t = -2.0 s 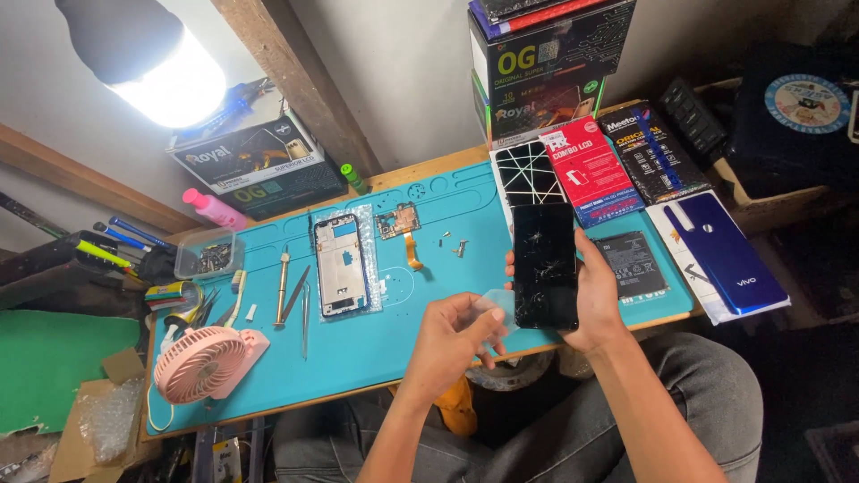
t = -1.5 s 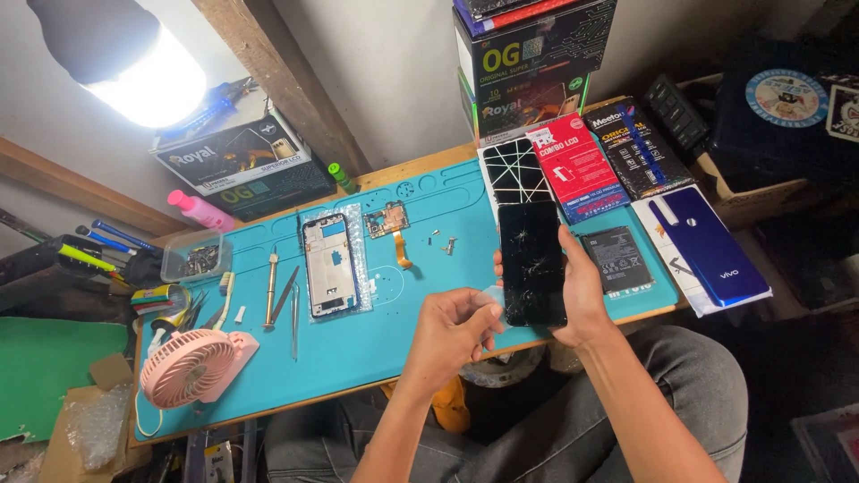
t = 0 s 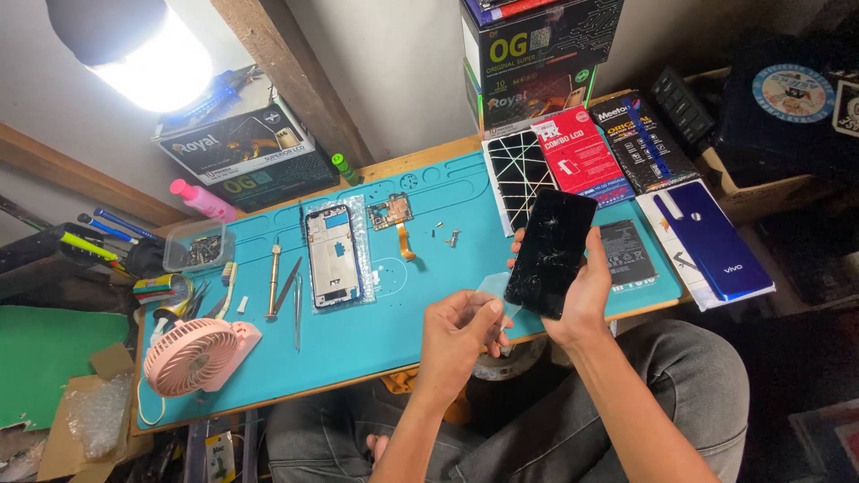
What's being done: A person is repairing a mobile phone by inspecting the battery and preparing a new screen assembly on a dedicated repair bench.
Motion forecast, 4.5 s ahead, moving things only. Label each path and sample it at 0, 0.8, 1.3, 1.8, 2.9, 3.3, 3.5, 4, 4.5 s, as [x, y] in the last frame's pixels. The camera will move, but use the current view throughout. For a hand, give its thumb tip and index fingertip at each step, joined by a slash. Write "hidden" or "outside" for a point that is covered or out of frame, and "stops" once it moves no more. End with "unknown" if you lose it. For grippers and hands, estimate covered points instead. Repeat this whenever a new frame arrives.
black phone body with metal midframe: [550, 254] [543, 254] [543, 253] [543, 253] [527, 315] [511, 273] stops
cracked phone screen panel: [550, 254] [543, 254] [543, 253] [543, 253] [527, 318] [511, 273] stops
translucent plastic pry card: [498, 294] [502, 305] [502, 307] [511, 314] [424, 293] [477, 186] stops
left hand: [500, 300]/[504, 310] [507, 306]/[511, 319] [507, 308]/[511, 320] [513, 312]/[516, 323] [455, 312]/[452, 263] [354, 271]/[324, 250] [361, 272]/[333, 248] [340, 283]/[331, 269] [373, 336]/[382, 304]
right hand: [592, 225]/[530, 217] [583, 222]/[522, 216] [584, 228]/[525, 218] [588, 233]/[523, 228] [520, 319]/[498, 335] [526, 251]/[482, 245] stops

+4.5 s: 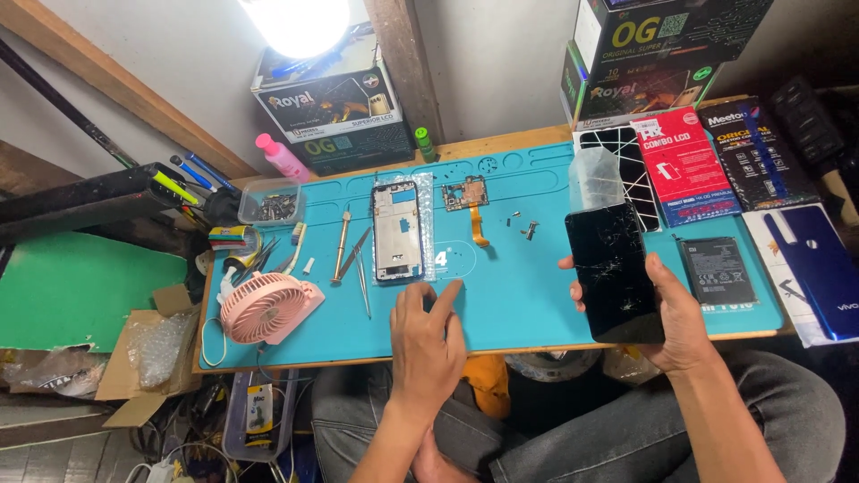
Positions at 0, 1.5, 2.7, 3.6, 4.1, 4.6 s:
left hand: [446, 314]/[459, 283] [456, 291]/[456, 295] [450, 287]/[454, 280] [468, 290]/[465, 288] [455, 279]/[457, 281] [458, 287]/[457, 279]

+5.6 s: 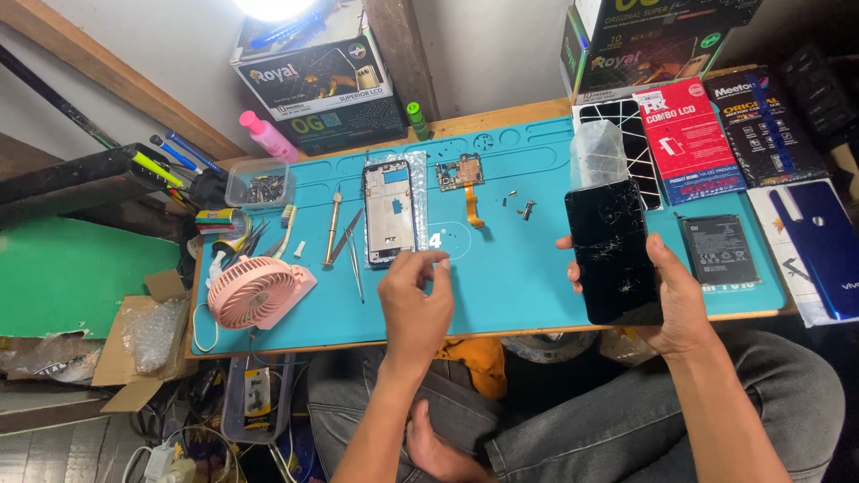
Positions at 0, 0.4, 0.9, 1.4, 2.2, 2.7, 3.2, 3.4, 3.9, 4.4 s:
black phone body with metal midframe: [613, 254] [611, 255] [609, 282] [612, 281] [612, 282] [613, 283] [604, 282] [600, 279] [600, 281] [596, 269]
cracked phone screen panel: [613, 254] [611, 255] [609, 282] [612, 281] [612, 282] [613, 283] [604, 282] [600, 279] [600, 281] [596, 269]
translucent plastic pry card: [597, 154] [590, 157] [546, 191] [560, 194] [549, 204] [547, 198] [533, 200] [530, 200] [523, 208] [520, 216]
left hand: [441, 265]/[448, 259] [453, 256]/[454, 255] [557, 213]/[552, 215] [556, 217]/[557, 209] [544, 226]/[551, 220] [541, 226]/[548, 216] [533, 230]/[545, 222] [530, 232]/[538, 224] [524, 242]/[537, 230] [547, 243]/[550, 204]
right hand: [649, 232]/[581, 217] [653, 216]/[573, 226] [634, 239]/[562, 271] [634, 231]/[562, 271] [632, 229]/[562, 271] [628, 225]/[563, 276] [623, 224]/[561, 276] [613, 226]/[561, 276] [615, 227]/[556, 276] [617, 225]/[561, 252]

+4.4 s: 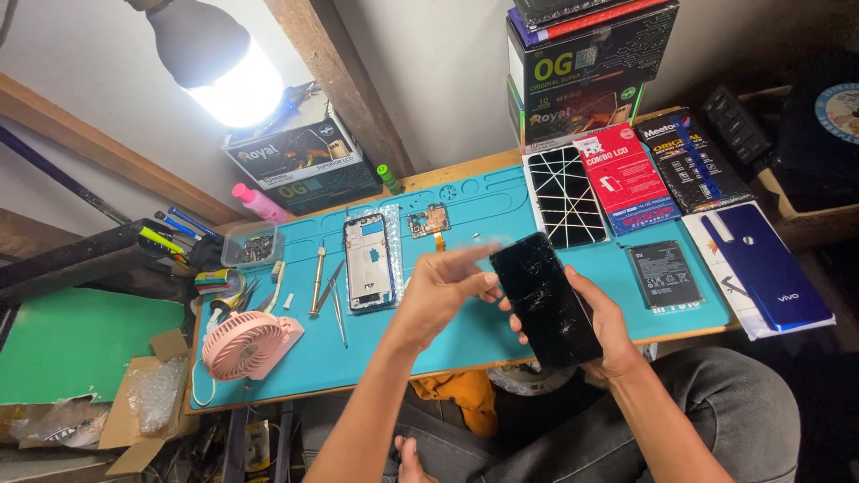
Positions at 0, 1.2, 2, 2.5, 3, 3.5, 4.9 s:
black phone body with metal midframe: [545, 302] [551, 290] [566, 291] [573, 285] [567, 286] [571, 287] [509, 299]
cracked phone screen panel: [545, 302] [551, 290] [566, 291] [573, 285] [567, 286] [571, 287] [498, 294]
translucent plastic pry card: [472, 259] [486, 282] [512, 299] [525, 317] [460, 300] [187, 271] hidden
left hand: [497, 282]/[499, 247] [504, 288]/[510, 285] [526, 302]/[532, 304] [541, 318]/[545, 320] [446, 309]/[462, 301] [175, 292]/[176, 279] [513, 345]/[507, 286]
right hand: [557, 261]/[515, 289] [570, 255]/[543, 268] [574, 241]/[540, 254] [593, 235]/[548, 249] [588, 263]/[544, 251] [589, 259]/[552, 243] [500, 304]/[508, 251]

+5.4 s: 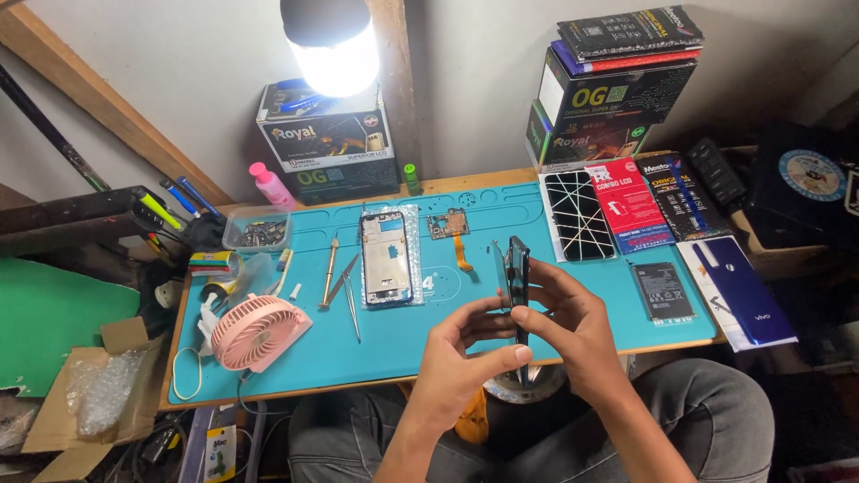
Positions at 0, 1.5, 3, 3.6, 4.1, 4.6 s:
black phone body with metal midframe: [519, 306] [594, 290] [630, 289] [600, 273] [603, 284] [600, 287]
cracked phone screen panel: [506, 298] [476, 325] [407, 310] [435, 322] [448, 330] [364, 260]
left hand: [528, 349]/[512, 298] [525, 361]/[488, 299] [429, 331]/[386, 285] [460, 338]/[434, 294] [447, 325]/[448, 309] [354, 251]/[345, 231]
right hand: [517, 310]/[519, 260] [643, 293]/[564, 267] [686, 287]/[614, 246] [642, 262]/[579, 244] [645, 272]/[576, 256] [644, 273]/[579, 257]

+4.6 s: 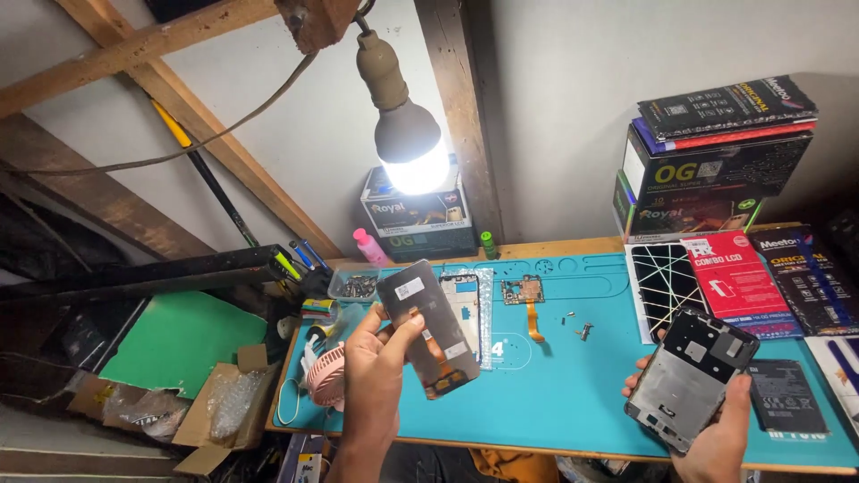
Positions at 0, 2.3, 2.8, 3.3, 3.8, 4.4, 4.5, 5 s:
black phone body with metal midframe: [690, 380] hidden hidden [682, 370] [654, 376] [608, 370] [609, 371] [624, 373]
cracked phone screen panel: [428, 326] [380, 184] hidden hidden hidden hidden hidden hidden
left hand: [419, 318]/[415, 298] [400, 190]/[397, 192] [401, 186]/[402, 191] [429, 229]/[432, 261] [560, 385]/[558, 397] [552, 393]/[553, 393] [554, 395]/[554, 393] [565, 408]/[573, 399]

